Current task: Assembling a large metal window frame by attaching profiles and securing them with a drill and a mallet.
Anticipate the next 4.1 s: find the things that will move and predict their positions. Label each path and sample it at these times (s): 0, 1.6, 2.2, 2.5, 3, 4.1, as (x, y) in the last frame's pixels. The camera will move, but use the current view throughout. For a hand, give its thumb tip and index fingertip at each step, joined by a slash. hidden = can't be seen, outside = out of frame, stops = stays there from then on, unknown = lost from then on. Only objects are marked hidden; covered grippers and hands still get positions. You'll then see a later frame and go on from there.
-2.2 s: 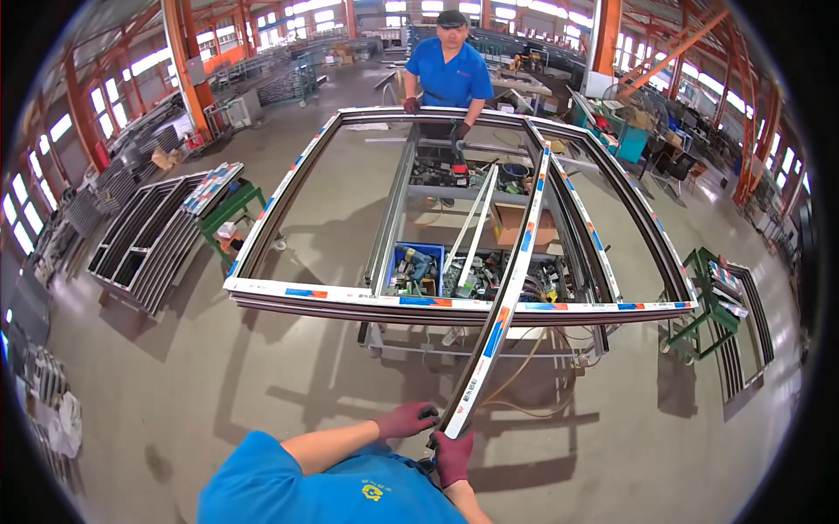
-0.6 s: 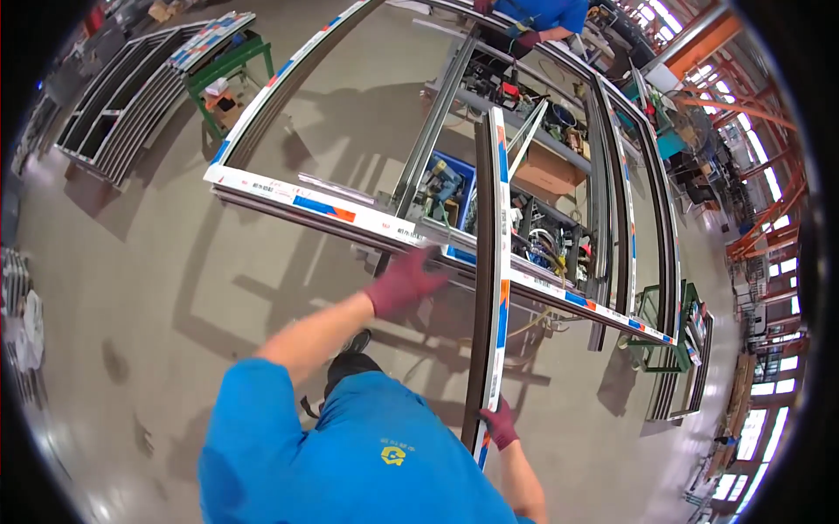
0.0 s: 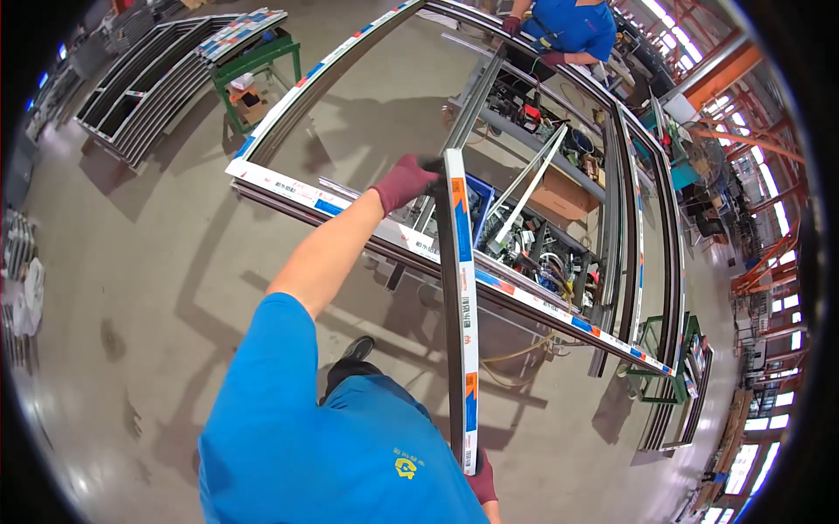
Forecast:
brown metal profile bar with white printed film: (461, 308) (417, 307) (416, 305) (414, 308) (409, 309) (394, 298)
left hand: (439, 177)/(444, 168) (398, 155)/(384, 151) (403, 151)/(391, 154) (399, 162)/(396, 162) (395, 159)/(386, 152) (342, 148)/(345, 148)
right hand: (456, 473)/(472, 447) (448, 458)/(472, 440) (443, 454)/(469, 435) (441, 453)/(467, 434) (437, 454)/(460, 436) (437, 447)/(448, 433)

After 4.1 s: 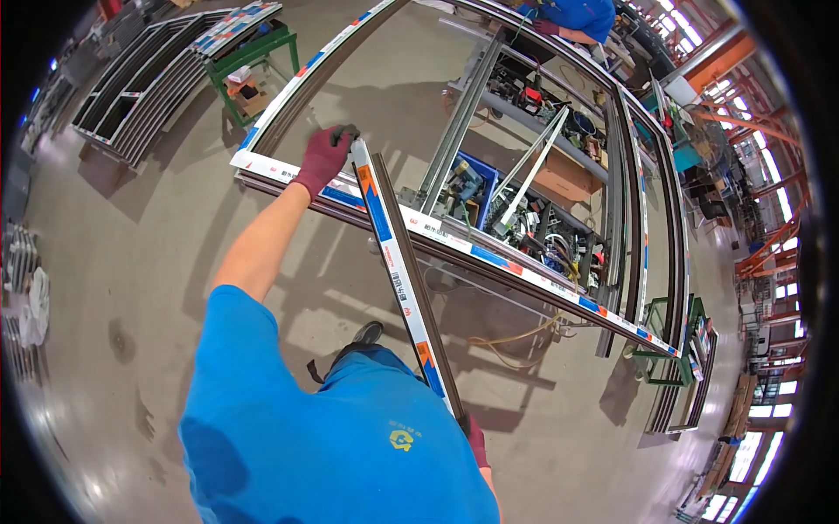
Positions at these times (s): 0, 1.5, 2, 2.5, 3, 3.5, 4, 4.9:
brown metal profile bar with white printed film: (406, 282) (430, 279) (430, 267) (481, 220) (482, 195) (527, 207) (531, 207) (524, 198)
left hand: (351, 135)/(353, 135) (390, 169)/(391, 160) (375, 156)/(380, 159) (422, 292)/(417, 298) (438, 294)/(437, 293) (426, 207)/(419, 192) (421, 208)/(411, 204) (413, 205)/(404, 203)
right hand: (450, 430)/(461, 416) (453, 431)/(461, 412) (450, 425)/(459, 405) (477, 373)/(479, 359) (489, 312)/(500, 284) (529, 249)/(535, 230) (528, 210)/(528, 206) (525, 208)/(528, 203)

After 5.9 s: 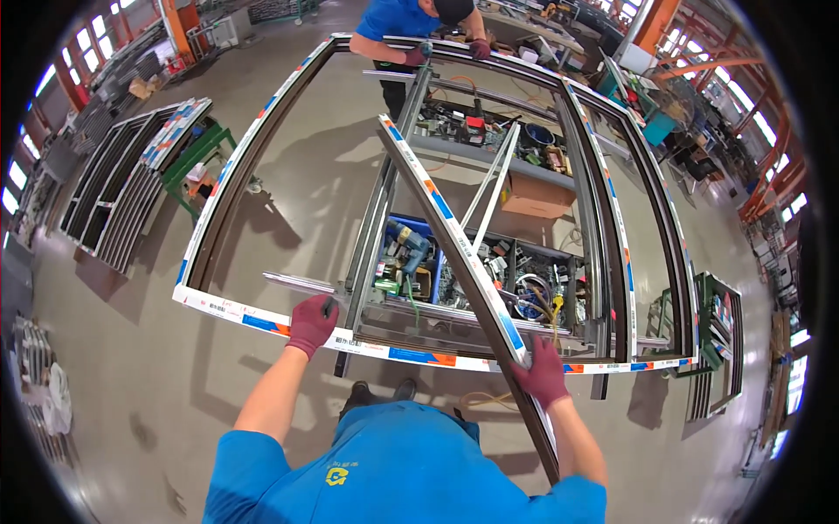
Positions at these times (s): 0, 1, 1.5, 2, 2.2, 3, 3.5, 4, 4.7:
brown metal profile bar with white printed film: (482, 291) (486, 278) (503, 258) (497, 214) (493, 214) (453, 228) (433, 230) (415, 205) (419, 212)
left hand: (336, 307)/(331, 306) (343, 308)/(337, 307) (345, 312)/(339, 309) (345, 309)/(339, 304) (347, 317)/(340, 311) (339, 313)/(335, 308) (340, 310)/(335, 306) (376, 340)/(375, 313) (351, 301)/(346, 297)
right hand: (512, 366)/(535, 334) (505, 435)/(509, 420) (509, 383)/(517, 374) (504, 304)/(504, 308) (500, 286)/(497, 290) (444, 214)/(441, 219) (425, 299)/(426, 294) (406, 276)/(408, 273) (404, 284)/(411, 281)

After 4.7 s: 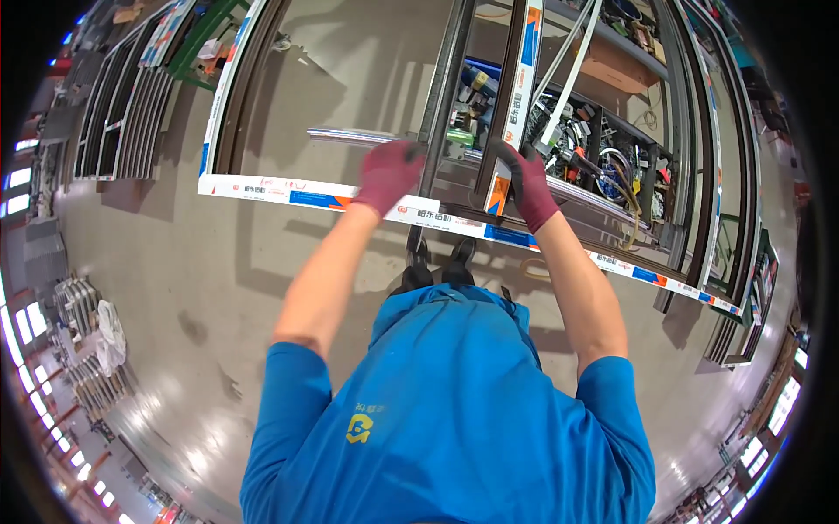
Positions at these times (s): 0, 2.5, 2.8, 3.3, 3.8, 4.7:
brown metal profile bar with white printed film: (522, 59) (616, 62) stops
pneumatic drill driver with air hose: hidden (559, 166) (568, 177) (583, 225) hidden hidden
wooden-handled hammer: hidden (631, 183) (631, 183) (631, 183) (631, 183) (589, 167)
left hand: (429, 161)/(421, 154) (556, 158)/(543, 152) (562, 175)/(565, 166) (590, 239)/(582, 222) (627, 223)/(628, 210) (605, 193)/(604, 191)
right hand: (499, 144)/(503, 139) (536, 350)/(532, 347) (557, 336)/(556, 337) (575, 276)/(573, 267) (557, 326)/(553, 319) (536, 349)/(539, 345)

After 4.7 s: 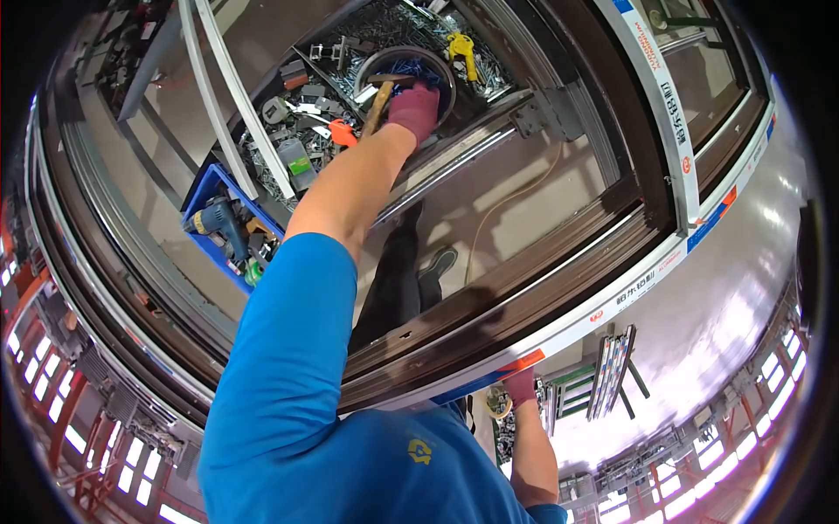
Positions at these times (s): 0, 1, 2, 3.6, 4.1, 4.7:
pneumatic drill driver with air hose: hidden hidden (512, 347) (356, 491) (357, 481) (361, 456)
blue screws: hidden hidden (424, 264) (300, 484) (302, 480) (308, 437)
left hand: (430, 107)/(430, 100) (418, 97)/(411, 86) (408, 277)/(425, 261) (294, 487)/(303, 481) (302, 486)/(310, 476) (269, 459)/(271, 448)
right hand: (496, 359)/(499, 347) (487, 363)/(490, 355) (496, 371)/(514, 348) (363, 507)/(365, 486) (360, 491)/(365, 478) (366, 469)/(370, 450)

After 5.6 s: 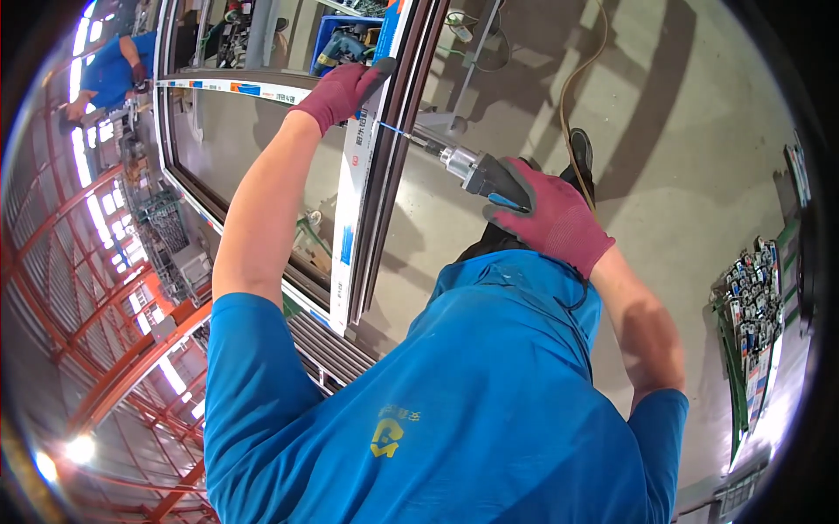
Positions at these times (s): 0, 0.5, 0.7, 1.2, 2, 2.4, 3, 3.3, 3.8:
pneumatic drill driver with air hose: (485, 177) (484, 178) (481, 177) (481, 178) (476, 175) (464, 175) (473, 177) stops
left hand: (377, 71)/(368, 80) (377, 72)/(366, 83) (374, 73)/(366, 81) (373, 79)/(366, 77) (358, 91)/(368, 71) (365, 76)/(361, 74) (367, 80)/(363, 77) (359, 93)/(366, 74) (366, 85)/(366, 72)
right hand: (499, 218)/(510, 162) (498, 218)/(510, 163) (496, 218)/(508, 162) (496, 216)/(506, 165) (492, 199)/(495, 180) (472, 202)/(479, 177) (486, 210)/(491, 172) (483, 209)/(491, 170) (483, 209)/(495, 164)

